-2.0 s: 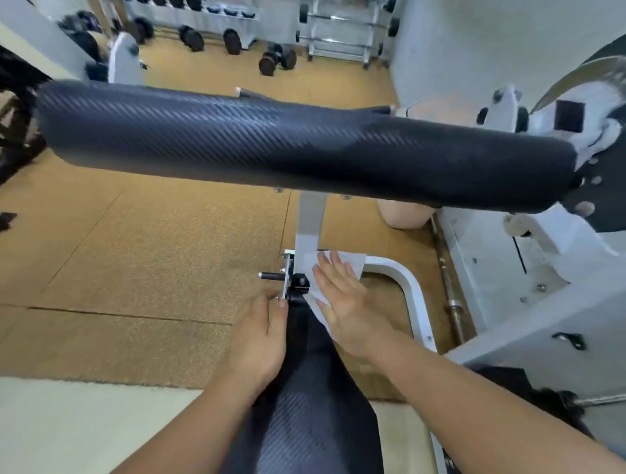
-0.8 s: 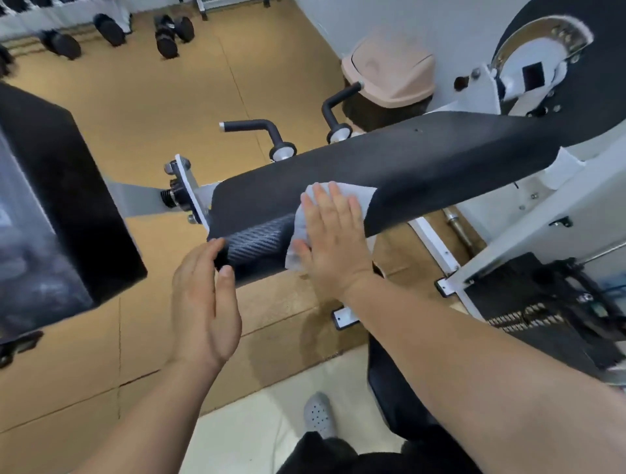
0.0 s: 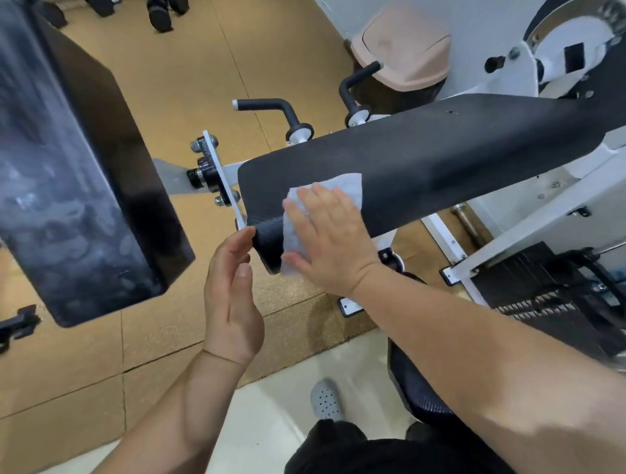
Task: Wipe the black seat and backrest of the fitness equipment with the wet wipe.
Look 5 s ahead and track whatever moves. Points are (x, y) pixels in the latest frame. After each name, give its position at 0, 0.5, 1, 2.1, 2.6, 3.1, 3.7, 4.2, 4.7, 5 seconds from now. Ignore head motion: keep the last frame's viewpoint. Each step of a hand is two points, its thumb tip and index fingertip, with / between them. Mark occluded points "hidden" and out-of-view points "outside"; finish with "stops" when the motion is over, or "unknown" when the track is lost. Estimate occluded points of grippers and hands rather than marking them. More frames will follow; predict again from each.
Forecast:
white wet wipe: (321, 213) (416, 190) (344, 189) (534, 140) (557, 139) (570, 134) (590, 133) (561, 123) (580, 124) (579, 119)
left hand: (247, 257)/(248, 232) (288, 250)/(281, 221) (322, 209)/(317, 188) (527, 114)/(494, 111) (515, 132)/(485, 122) (524, 129)/(493, 118) (594, 99)/(556, 97) (599, 96)/(557, 100) (603, 98)/(561, 100) (610, 96)/(571, 99)
right hand: (289, 249)/(297, 199) (379, 211)/(395, 164) (314, 234)/(310, 199) (505, 167)/(517, 118) (518, 167)/(550, 117) (548, 146)/(560, 111) (599, 131)/(592, 105) (573, 97)/(548, 89) (587, 119)/(580, 95) (594, 122)/(590, 104)

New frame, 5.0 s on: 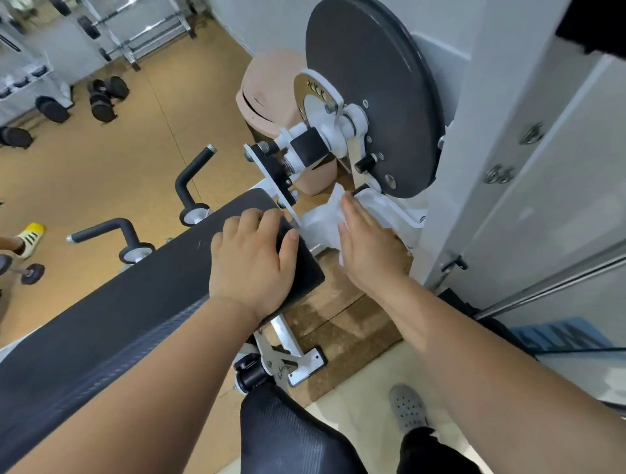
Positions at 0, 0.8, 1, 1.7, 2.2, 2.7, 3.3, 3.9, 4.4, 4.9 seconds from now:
white wet wipe: (331, 220) (315, 224) (352, 205) (338, 225) (353, 207) (323, 212) (331, 219) (311, 205) (349, 250) outside
left hand: (290, 229)/(281, 220) (287, 230)/(278, 232) (288, 232)/(279, 232) (289, 232)/(279, 232) (289, 232)/(278, 232) (290, 233)/(279, 232) (289, 233)/(278, 233) (289, 233)/(277, 233) (270, 297)/(266, 274) outside
right hand: (342, 223)/(345, 193) (309, 230)/(315, 214) (335, 209)/(346, 204) (339, 207)/(337, 204) (345, 215)/(352, 202) (297, 265)/(320, 214) (329, 216)/(335, 203) (306, 220)/(305, 218) (351, 261)/(347, 240) outside

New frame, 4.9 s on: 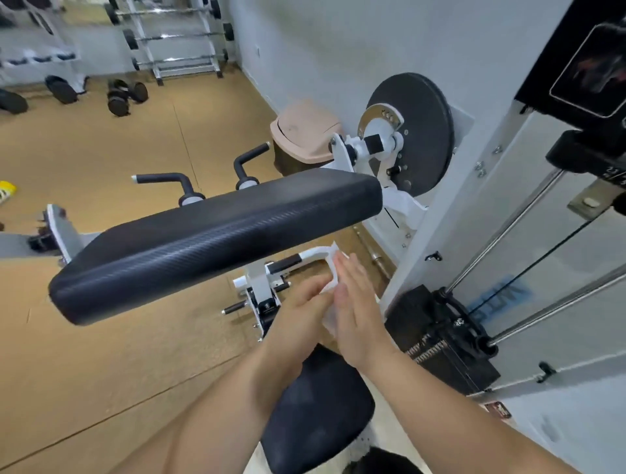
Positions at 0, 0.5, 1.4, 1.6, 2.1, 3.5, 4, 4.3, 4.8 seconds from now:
white wet wipe: (332, 283) (219, 369) outside outside outside outside outside outside outside
left hand: (336, 289)/(353, 283) (204, 353)/(216, 341) outside outside outside outside outside outside outside
right hand: (339, 281)/(335, 254) (229, 328)/(243, 294) outside outside outside outside outside outside outside

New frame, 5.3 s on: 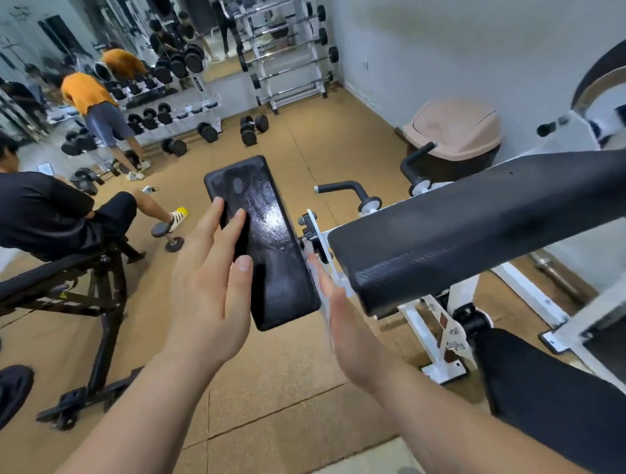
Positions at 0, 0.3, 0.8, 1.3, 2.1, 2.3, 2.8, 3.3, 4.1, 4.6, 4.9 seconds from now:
white wet wipe: (317, 283) (281, 312) (277, 359) (263, 355) (278, 356) (250, 353) (260, 276) (195, 218) (227, 174) (244, 172) (245, 166)
left hand: (241, 250)/(239, 211) (226, 306)/(241, 259) (225, 334)/(251, 283) (213, 333)/(261, 299) (208, 311)/(258, 299) (197, 319)/(252, 292) (187, 240)/(193, 180) (192, 215)/(214, 178) (227, 203)/(245, 186) (241, 186)/(242, 174) (243, 179)/(241, 165)
right hand: (314, 284)/(302, 254) (290, 315)/(303, 264) (288, 381)/(320, 331) (231, 383)/(307, 315) (218, 385)/(318, 311) (179, 382)/(294, 316) (192, 295)/(251, 249) (161, 222)/(219, 184) (222, 197)/(230, 148) (226, 192)/(262, 173) (235, 182)/(270, 157)

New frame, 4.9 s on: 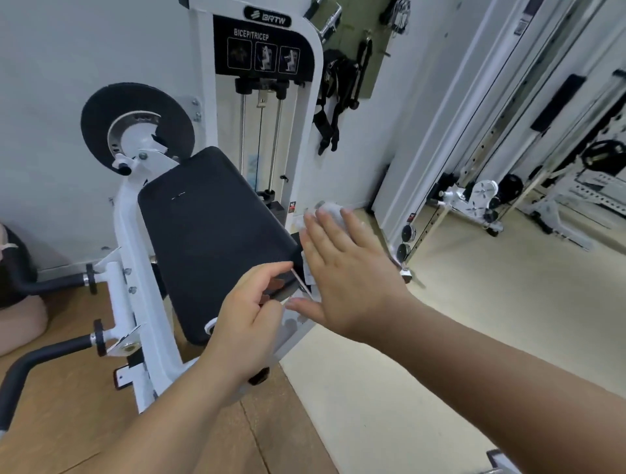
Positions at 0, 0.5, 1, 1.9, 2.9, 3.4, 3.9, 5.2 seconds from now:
white wet wipe: (328, 235) (357, 294) (364, 282) (384, 281) (389, 279) (383, 280) (277, 327) (284, 366)
left hand: (273, 300)/(296, 263) (284, 283)/(307, 232) (317, 292)/(336, 247) (301, 293)/(334, 252) (304, 292)/(327, 251) (301, 290)/(324, 251) (230, 326)/(259, 291) (215, 357)/(252, 343)
right hand: (290, 297)/(305, 224) (340, 343)/(370, 285) (335, 295)/(364, 264) (358, 281)/(377, 262) (366, 275)/(386, 260) (356, 277)/(380, 268) (226, 374)/(266, 320) (225, 355)/(286, 353)

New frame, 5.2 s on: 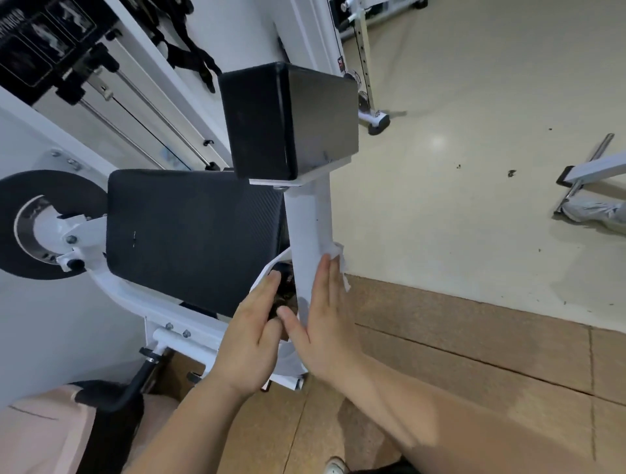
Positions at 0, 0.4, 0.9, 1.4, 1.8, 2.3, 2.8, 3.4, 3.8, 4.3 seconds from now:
white wet wipe: (338, 266) (336, 249) (335, 298) (302, 245) (303, 257) (302, 240) (302, 225) (292, 223) (309, 264) (304, 326)
left hand: (278, 314)/(295, 276) (256, 337)/(272, 287) (255, 353)/(258, 300) (247, 344)/(250, 289) (245, 337)/(251, 288) (241, 318)/(263, 284) (231, 316)/(263, 284) (234, 321)/(259, 281) (250, 346)/(240, 302) (242, 390)/(237, 345)
right hand: (282, 305)/(331, 256) (289, 282)/(333, 241) (283, 347)/(310, 301) (299, 293)/(284, 241) (321, 312)/(289, 267) (305, 310)/(290, 254) (284, 296)/(318, 242) (282, 286)/(291, 216) (306, 328)/(302, 262) (311, 374)/(296, 326)

